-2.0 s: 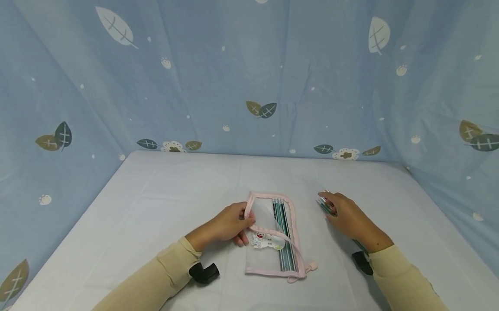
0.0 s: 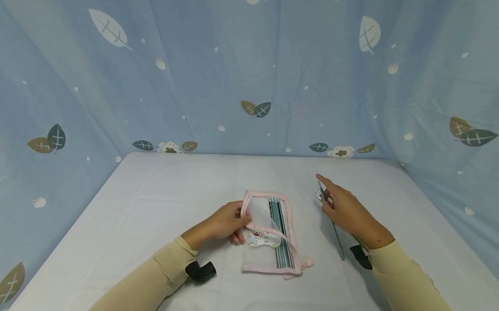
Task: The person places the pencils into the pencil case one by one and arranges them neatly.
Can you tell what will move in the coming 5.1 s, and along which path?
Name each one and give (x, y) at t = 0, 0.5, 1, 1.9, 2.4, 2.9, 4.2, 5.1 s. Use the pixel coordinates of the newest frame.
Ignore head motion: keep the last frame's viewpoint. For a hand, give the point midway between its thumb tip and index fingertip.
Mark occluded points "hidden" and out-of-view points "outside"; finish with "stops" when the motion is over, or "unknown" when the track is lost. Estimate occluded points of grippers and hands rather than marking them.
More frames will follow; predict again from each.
teal striped pencil: (331, 220) (323, 215) (318, 212) (305, 215) (298, 216) (291, 224) (287, 231) (287, 232)
right hand: (319, 191) (321, 184) (321, 181) (309, 187) (298, 192) (286, 198) (280, 201) (307, 198)

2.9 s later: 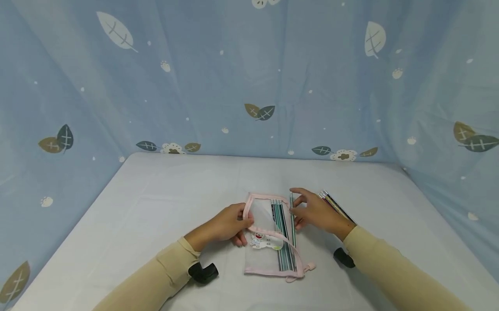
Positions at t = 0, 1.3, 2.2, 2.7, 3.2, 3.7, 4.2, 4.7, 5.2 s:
yellow pencil: hidden hidden hidden hidden hidden hidden hidden (323, 214) (340, 227)
right hand: (289, 201) (283, 204) (310, 201) (319, 202) (324, 204) (326, 204) (323, 208) (323, 208) (321, 200)

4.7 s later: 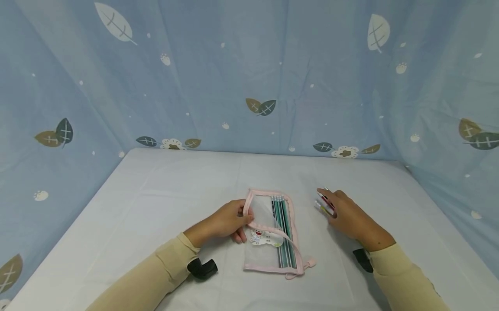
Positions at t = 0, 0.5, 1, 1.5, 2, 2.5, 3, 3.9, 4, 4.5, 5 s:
yellow pencil: (324, 211) (341, 225) (336, 225) (328, 221) (316, 216) (306, 216) (303, 219) (292, 229) stops
right hand: (324, 205) (322, 197) (324, 191) (320, 190) (320, 184) (310, 188) (307, 191) (283, 201) (282, 202) stops

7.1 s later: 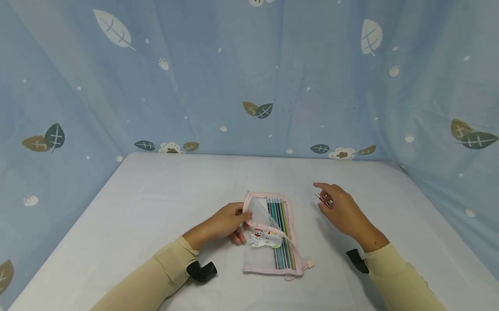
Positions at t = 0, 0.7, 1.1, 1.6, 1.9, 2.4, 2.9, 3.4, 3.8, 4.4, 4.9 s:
red striped pencil: (328, 205) (328, 205) (328, 205) (327, 209) (337, 222) (336, 223) (335, 221) (331, 223) (326, 219) (316, 212) (304, 210)
right hand: (315, 196) (320, 200) (321, 201) (322, 204) (322, 206) (322, 203) (321, 197) (318, 193) (317, 191) (318, 183) (309, 184)

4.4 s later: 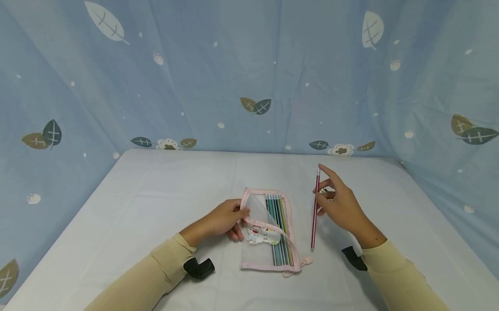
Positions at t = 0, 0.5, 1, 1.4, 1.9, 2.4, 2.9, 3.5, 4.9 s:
red striped pencil: (315, 210) (302, 208) (293, 211) (288, 218) (288, 227) (282, 228) stops
right hand: (317, 181) (308, 181) (292, 186) (283, 195) (278, 201) (271, 204) (267, 203) (284, 199) (321, 194)

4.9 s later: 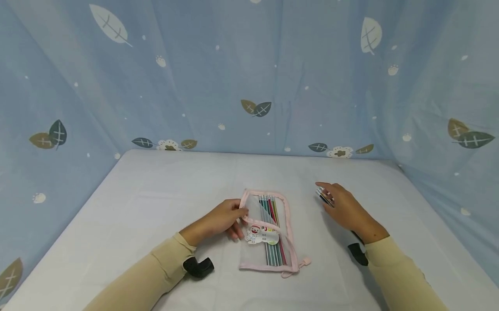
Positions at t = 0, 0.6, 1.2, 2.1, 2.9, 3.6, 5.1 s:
black pencil: (327, 200) (327, 200) (336, 222) (337, 231) (324, 226) (299, 221) (281, 229)
right hand: (319, 195) (322, 199) (322, 204) (317, 195) (315, 187) (300, 184) (274, 203)

